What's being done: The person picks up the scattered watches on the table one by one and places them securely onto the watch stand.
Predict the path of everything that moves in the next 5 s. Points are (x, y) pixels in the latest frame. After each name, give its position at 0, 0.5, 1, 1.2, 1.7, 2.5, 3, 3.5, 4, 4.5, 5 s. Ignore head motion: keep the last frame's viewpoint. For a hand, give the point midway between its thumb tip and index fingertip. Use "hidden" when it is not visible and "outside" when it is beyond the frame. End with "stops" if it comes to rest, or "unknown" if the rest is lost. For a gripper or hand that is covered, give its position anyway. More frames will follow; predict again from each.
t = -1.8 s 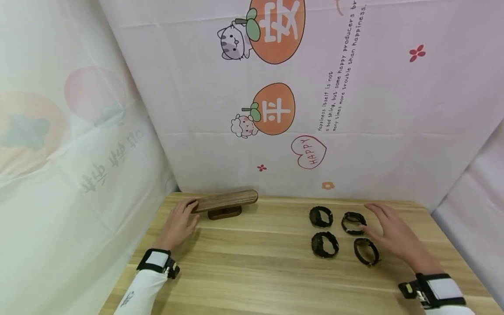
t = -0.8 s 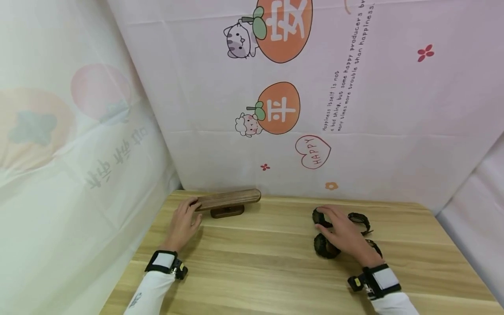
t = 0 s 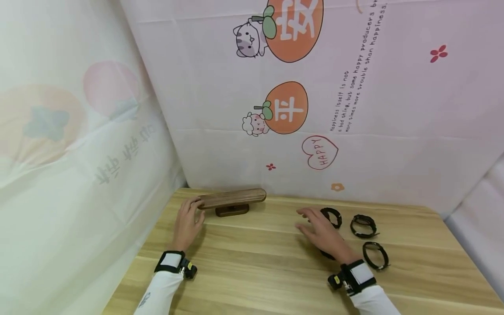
wooden T-shaped watch stand: (232, 200) (232, 200) (232, 200) (232, 200) (232, 200) (232, 199) (232, 201) (234, 202) (239, 203) (245, 205) (251, 207)
left hand: (209, 207) (206, 206) (205, 205) (205, 204) (206, 202) (207, 202) (208, 202) (210, 203) (214, 203) (220, 203) (227, 205)
right hand: (302, 219) (288, 215) (280, 208) (276, 204) (271, 198) (266, 195) (266, 196) (268, 197) (273, 199) (279, 202) (286, 205)

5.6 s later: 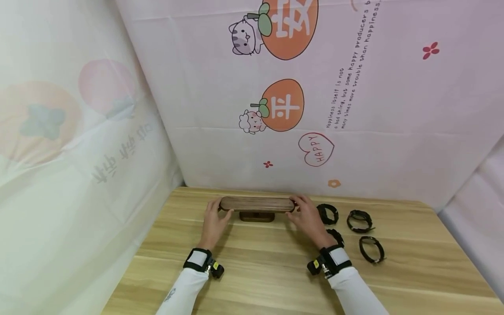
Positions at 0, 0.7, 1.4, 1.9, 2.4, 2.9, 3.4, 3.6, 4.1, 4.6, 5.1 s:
wooden T-shaped watch stand: (257, 207) (266, 209) (272, 211) stops
left hand: (233, 204) (242, 205) (248, 208) stops
right hand: (293, 205) (303, 210) (310, 212) (311, 212) (311, 212) (320, 217) (324, 235) (326, 239) stops

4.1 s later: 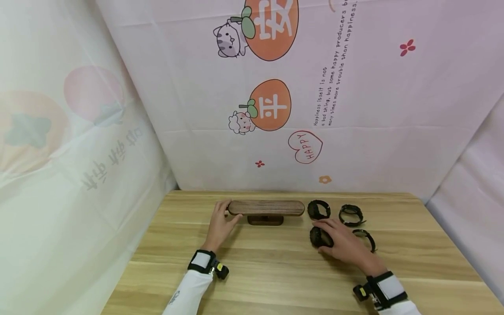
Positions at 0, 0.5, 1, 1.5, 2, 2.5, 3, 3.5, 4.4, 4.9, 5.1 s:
black round-faced sports watch: (320, 237) (320, 237) (319, 236) (318, 235) (318, 232) (319, 229) (318, 227) (317, 224) (313, 217) (311, 214) (311, 213)
right hand: (320, 236) (320, 235) (319, 235) (319, 234) (320, 231) (321, 227) (321, 226) (319, 223) (316, 217) stops

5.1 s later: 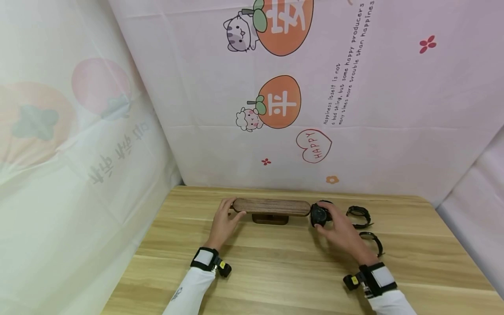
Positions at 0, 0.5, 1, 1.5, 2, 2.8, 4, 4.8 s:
black round-faced sports watch: (319, 215) (316, 213) (314, 210) (313, 210) (312, 210) (309, 209) (303, 207) (301, 207)
right hand: (321, 214) (319, 211) (317, 209) (315, 208) (315, 208) (312, 208) (307, 207) (304, 207)

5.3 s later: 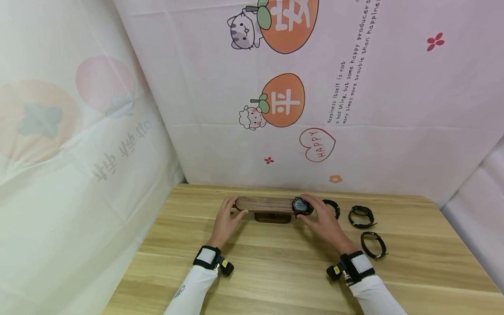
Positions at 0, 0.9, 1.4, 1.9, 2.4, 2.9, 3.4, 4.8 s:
black round-faced sports watch: (301, 207) (297, 206) (295, 205) (292, 205) (287, 205) (285, 205) (282, 204) (281, 204)
right hand: (304, 206) (300, 206) (299, 206) (296, 206) (291, 205) (289, 205) stops

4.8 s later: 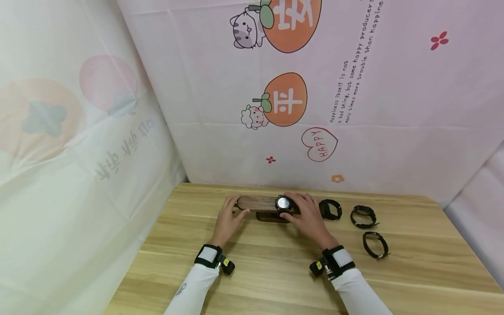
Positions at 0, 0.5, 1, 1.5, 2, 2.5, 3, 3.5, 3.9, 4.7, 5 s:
right hand: (288, 205) (294, 205) (303, 207) (320, 209) (331, 210) stops

